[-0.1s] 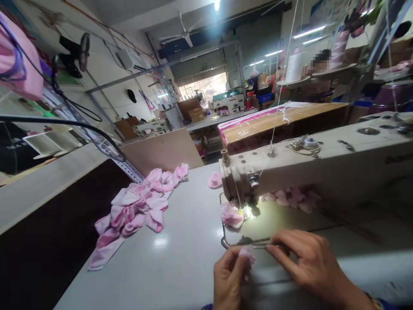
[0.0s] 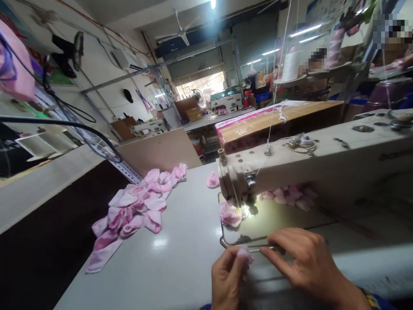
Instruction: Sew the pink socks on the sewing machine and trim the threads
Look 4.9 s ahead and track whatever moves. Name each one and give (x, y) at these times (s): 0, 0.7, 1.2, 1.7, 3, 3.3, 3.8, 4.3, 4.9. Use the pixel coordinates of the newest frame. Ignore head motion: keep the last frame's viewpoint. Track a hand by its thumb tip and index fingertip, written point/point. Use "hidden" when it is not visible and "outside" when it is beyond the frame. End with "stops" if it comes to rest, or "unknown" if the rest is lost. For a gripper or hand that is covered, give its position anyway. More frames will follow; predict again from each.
pink sock: (230, 214) (230, 211) (229, 210) (234, 215) (238, 216) (241, 213) (238, 211) (235, 212) (234, 212)
small pink fabric piece: (245, 255) (257, 259) (257, 259) (257, 259) hidden hidden hidden hidden hidden
left hand: (246, 252)/(251, 262) (237, 230)/(244, 228) (229, 221)/(234, 221) (237, 224)/(241, 225) (234, 212)/(239, 216) (236, 211)/(240, 211) (236, 213)/(243, 215) (238, 214)/(243, 220) (239, 215)/(241, 221)
right hand: (263, 246)/(271, 253) (255, 247)/(261, 251) (252, 252)/(238, 223) (246, 254)/(237, 236) (253, 207)/(260, 214) (250, 206)/(254, 210) (249, 206)/(253, 208) (250, 207)/(256, 212) (250, 210)/(258, 214)

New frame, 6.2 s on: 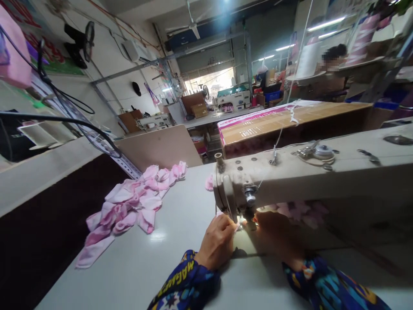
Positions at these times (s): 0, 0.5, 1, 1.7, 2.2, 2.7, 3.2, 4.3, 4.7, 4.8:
pink sock: (234, 224) (226, 217) (231, 224) (223, 216) (226, 222) (224, 220) (228, 225) (227, 220) stops
metal tweezers: hidden hidden hidden hidden (244, 233) (220, 240) (224, 254) (229, 262) (231, 257) (230, 255)
left hand: (232, 227)/(238, 233) (230, 230)/(240, 232) (231, 225)/(236, 231) (232, 234)/(241, 234) (218, 226)/(228, 229) (218, 215)/(226, 216) (224, 227)/(231, 223) (234, 233)/(239, 236) (231, 237)/(234, 238) (228, 239)/(232, 238)
right hand: (249, 219)/(257, 225) (254, 219)/(261, 226) (248, 219)/(255, 228) (247, 220)/(259, 228) (246, 235)/(246, 235) (233, 236)/(225, 231) (234, 242)/(228, 237) (243, 253)/(235, 251) (244, 247)/(231, 241) (244, 247)/(231, 240)

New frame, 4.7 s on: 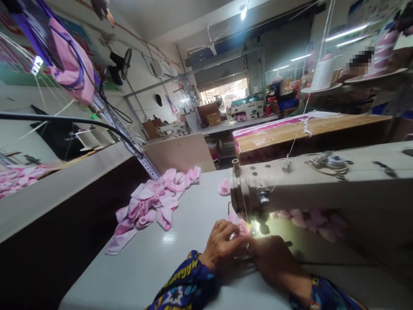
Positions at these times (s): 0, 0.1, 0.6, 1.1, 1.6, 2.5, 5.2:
metal tweezers: (244, 259) (243, 256) (239, 247) (242, 264) stops
left hand: (244, 238)/(248, 239) (242, 239)/(245, 239) (234, 229)/(237, 234) (234, 231)/(239, 228) (234, 226)/(240, 227) (248, 230)/(251, 233) (238, 227)/(241, 227)
right hand: (257, 251)/(244, 244) (257, 250)/(244, 242) (248, 241)/(240, 230) (253, 254)/(242, 246) (256, 256)/(242, 245) (252, 253)/(241, 244) (246, 249)/(238, 243)

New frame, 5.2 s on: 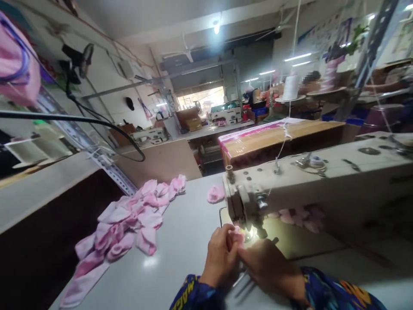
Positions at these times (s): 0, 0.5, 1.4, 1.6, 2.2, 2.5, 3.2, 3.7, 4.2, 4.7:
metal tweezers: (240, 278) (240, 277) (238, 278) (239, 276) (238, 277) (239, 276) (245, 280) (245, 277) (247, 275) (251, 278)
left hand: (234, 237)/(237, 236) (245, 242)/(247, 244) (238, 231)/(242, 230) (233, 226)/(239, 230) (246, 239)/(251, 235) (241, 238)/(246, 233) (246, 240)/(248, 245) (245, 240)/(250, 244) (243, 237)/(250, 238) (245, 243)/(251, 245)
right hand: (245, 259)/(236, 255) (248, 263)/(243, 260) (251, 264)/(235, 245) (252, 264)/(238, 251) (250, 261)/(241, 253) (250, 262)/(239, 251) (254, 262)/(246, 260) (255, 257)/(249, 260) stops

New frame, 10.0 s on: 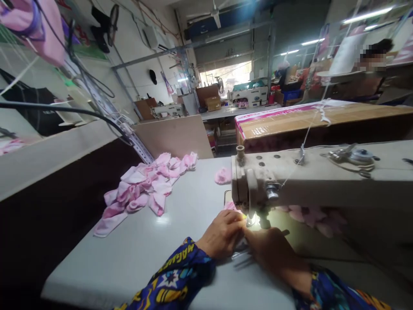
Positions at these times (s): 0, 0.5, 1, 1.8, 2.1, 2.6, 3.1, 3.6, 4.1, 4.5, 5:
pink sock: (233, 209) (235, 215) (235, 213) (240, 220) (241, 216) (235, 212) (235, 210) (239, 219) (244, 214) stops
metal tweezers: (241, 254) (241, 249) (245, 238) (231, 254) (230, 256) (235, 259) (236, 254) (239, 248) (247, 234) (246, 231) hidden
left hand: (244, 230)/(252, 229) (237, 225)/(241, 224) (234, 218)/(235, 223) (237, 218)/(241, 222) (243, 223)/(245, 222) (247, 228)/(250, 230) (245, 225)/(247, 230) (237, 222)/(246, 226) (242, 222)/(248, 221) (244, 214)/(240, 217) (243, 219)/(242, 223)
right hand: (258, 238)/(248, 238) (254, 237)/(239, 225) (251, 227)/(245, 222) (243, 236)/(237, 234) (243, 236)/(239, 237) (249, 242)/(241, 245) (252, 231)/(244, 237) (253, 234)/(247, 237) (263, 232)/(257, 232) (259, 229)/(255, 229) (260, 216)/(265, 217)

